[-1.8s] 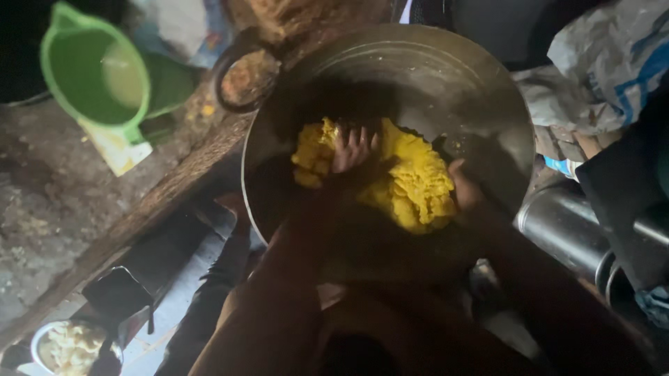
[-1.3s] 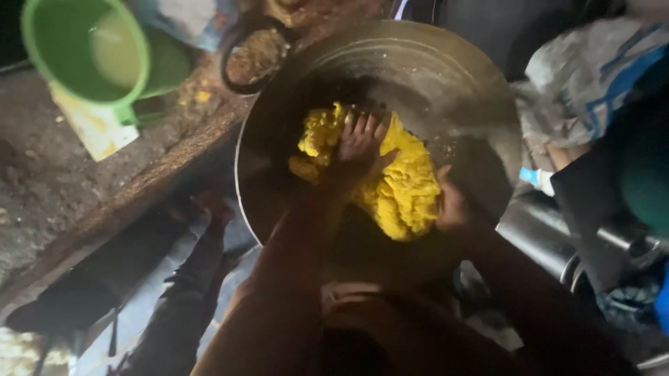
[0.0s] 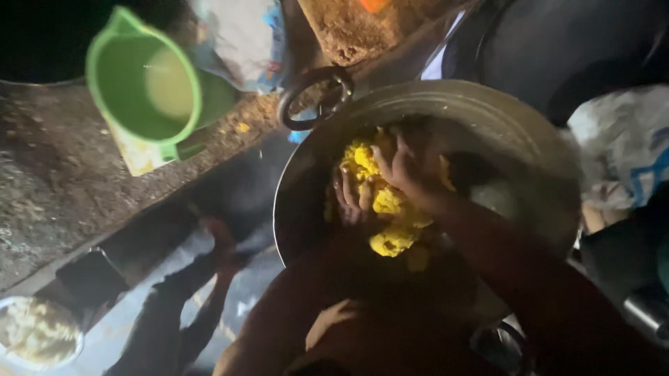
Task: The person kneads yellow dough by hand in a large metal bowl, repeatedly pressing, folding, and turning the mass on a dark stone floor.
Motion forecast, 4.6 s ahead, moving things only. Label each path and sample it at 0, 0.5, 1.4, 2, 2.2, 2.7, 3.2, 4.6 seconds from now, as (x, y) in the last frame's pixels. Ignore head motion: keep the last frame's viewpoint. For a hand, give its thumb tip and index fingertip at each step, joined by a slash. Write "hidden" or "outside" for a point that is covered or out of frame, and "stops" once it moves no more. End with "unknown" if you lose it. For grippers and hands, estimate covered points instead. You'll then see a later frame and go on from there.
yellow dough mass: (385, 196) (388, 256) (385, 200) (390, 238) (383, 232) (387, 199) (389, 213) (394, 149)
left hand: (384, 181)/(367, 170) (398, 258)/(403, 204) (362, 181)/(377, 151) (370, 283)/(373, 235) (378, 257)/(385, 222) (380, 181)/(391, 154) (378, 196)/(392, 169) (387, 172)/(389, 149)
right hand: (375, 146)/(393, 118) (393, 280)/(405, 247) (408, 169)/(413, 151) (393, 287)/(424, 251) (376, 275)/(410, 228) (391, 185)/(415, 150) (412, 196)/(426, 170) (414, 161)/(429, 147)

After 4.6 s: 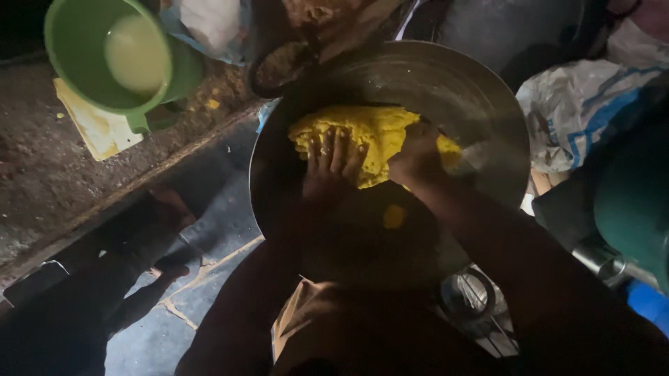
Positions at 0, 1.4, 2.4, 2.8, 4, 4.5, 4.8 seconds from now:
yellow dough mass: (368, 144) (343, 133) stops
yellow dough portion: hidden (366, 250) (365, 229) (364, 234) (326, 228) (363, 228) (345, 206)
left hand: (361, 166)/(361, 141) (358, 245)/(365, 212) (352, 207)/(358, 189) (275, 202)/(274, 185) outside (354, 241)/(352, 209) (342, 217)/(340, 191)
right hand: (388, 155)/(402, 141) (383, 206)/(390, 194) (356, 201)/(367, 193) (361, 227)/(368, 213) (340, 198)/(337, 179) (346, 224)/(338, 204) (348, 202)/(339, 180)

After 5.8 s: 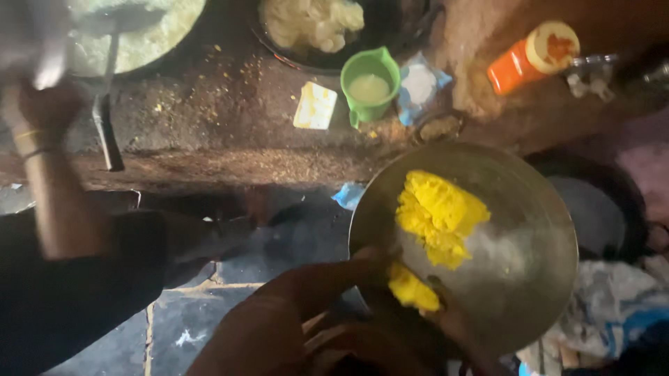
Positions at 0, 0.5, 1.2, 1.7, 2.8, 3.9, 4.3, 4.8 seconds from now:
yellow dough portion: (413, 288) (432, 271) (430, 283) (411, 307) (415, 300) (420, 296) (426, 282) (488, 198)
left hand: (397, 297)/(410, 272) (416, 300)/(430, 278) (423, 279)/(433, 262) (394, 317)/(412, 287) (395, 314)/(411, 286) (409, 318)/(421, 286) (413, 299)/(425, 272) (461, 232)/(489, 200)
right hand: (423, 305)/(430, 276) (420, 301)/(438, 265) (437, 259)/(445, 241) (398, 326)/(426, 288) (398, 317)/(422, 282) (411, 310)/(425, 287) (417, 292)/(428, 278) (507, 230)/(522, 208)

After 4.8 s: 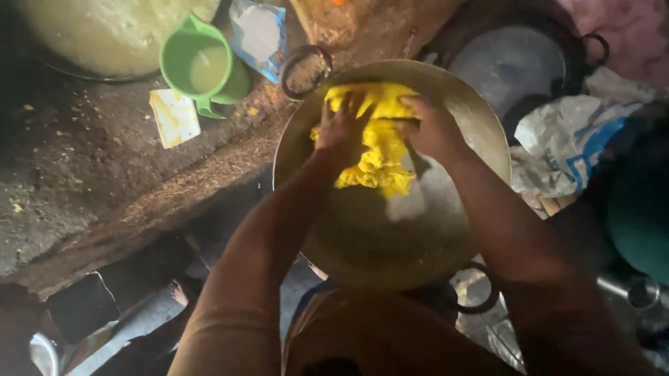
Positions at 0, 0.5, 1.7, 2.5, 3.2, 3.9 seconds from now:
yellow dough mass: (374, 153) (374, 142) (368, 144) (378, 141) (375, 142) (367, 132)
small yellow dough lump: hidden hidden hidden (410, 202) (399, 210) (379, 186)
left hand: (369, 148)/(374, 102) (363, 158)/(366, 114) (367, 143)/(365, 110) (374, 150)/(374, 111) (365, 131)/(367, 110) (379, 195)/(368, 185)
right hand: (401, 123)/(402, 93) (371, 188)/(396, 149) (374, 190)/(383, 175) (359, 169)/(370, 163) (390, 220)/(391, 180) (381, 190)/(378, 161)

